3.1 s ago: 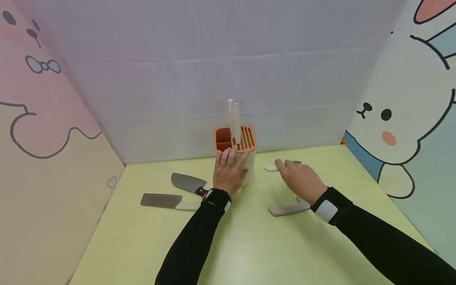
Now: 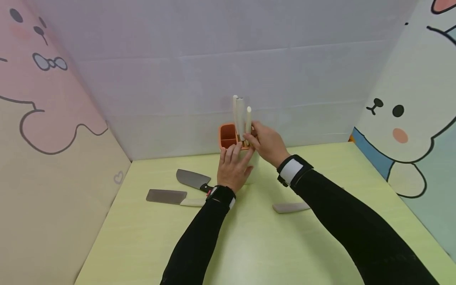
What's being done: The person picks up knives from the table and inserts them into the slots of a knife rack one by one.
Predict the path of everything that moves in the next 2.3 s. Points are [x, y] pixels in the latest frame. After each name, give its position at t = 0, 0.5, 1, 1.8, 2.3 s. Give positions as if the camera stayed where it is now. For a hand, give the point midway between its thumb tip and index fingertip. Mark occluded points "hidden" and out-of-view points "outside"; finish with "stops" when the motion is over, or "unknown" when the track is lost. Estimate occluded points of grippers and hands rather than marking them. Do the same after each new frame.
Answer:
right hand: [245, 131] [245, 136] [246, 139] [246, 141] unknown

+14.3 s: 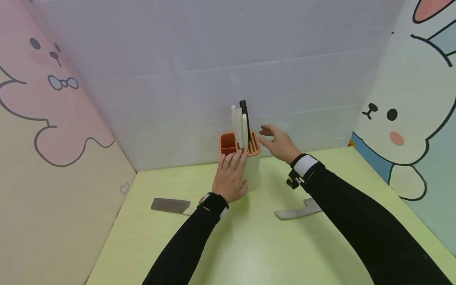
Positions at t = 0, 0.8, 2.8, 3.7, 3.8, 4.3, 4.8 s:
cream-handled rectangular cleaver: [183, 207] [183, 207] [186, 208] [214, 226] [216, 225] [241, 234] [271, 239]
right hand: [260, 132] [285, 184] [215, 211] [241, 232] [246, 235] [274, 244] [306, 244]

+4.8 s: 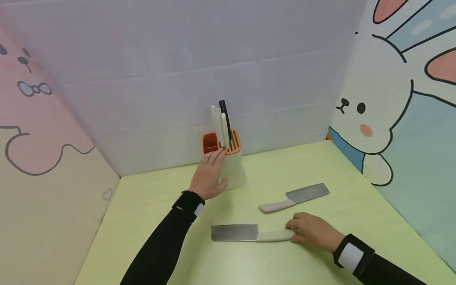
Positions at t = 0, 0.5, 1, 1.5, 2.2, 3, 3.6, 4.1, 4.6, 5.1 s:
cream-handled rectangular cleaver: [253, 233] [269, 231] [268, 230] [269, 231] [266, 228] [264, 222] [266, 221] [270, 213] [288, 191] [290, 159]
right hand: [288, 235] [300, 229] [293, 232] [294, 234] [292, 223] [290, 213] [285, 216] [289, 207] [304, 177] [301, 137]

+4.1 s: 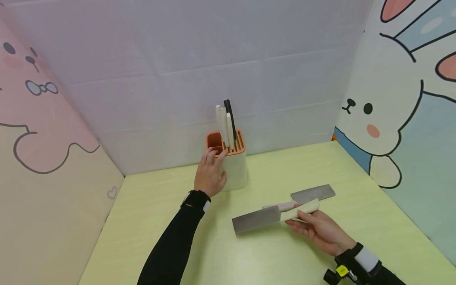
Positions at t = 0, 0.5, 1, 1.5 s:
cream-handled rectangular cleaver: [276, 215] [294, 192] [296, 159] [289, 137]
right hand: [294, 208] [311, 178] [308, 137] [281, 106]

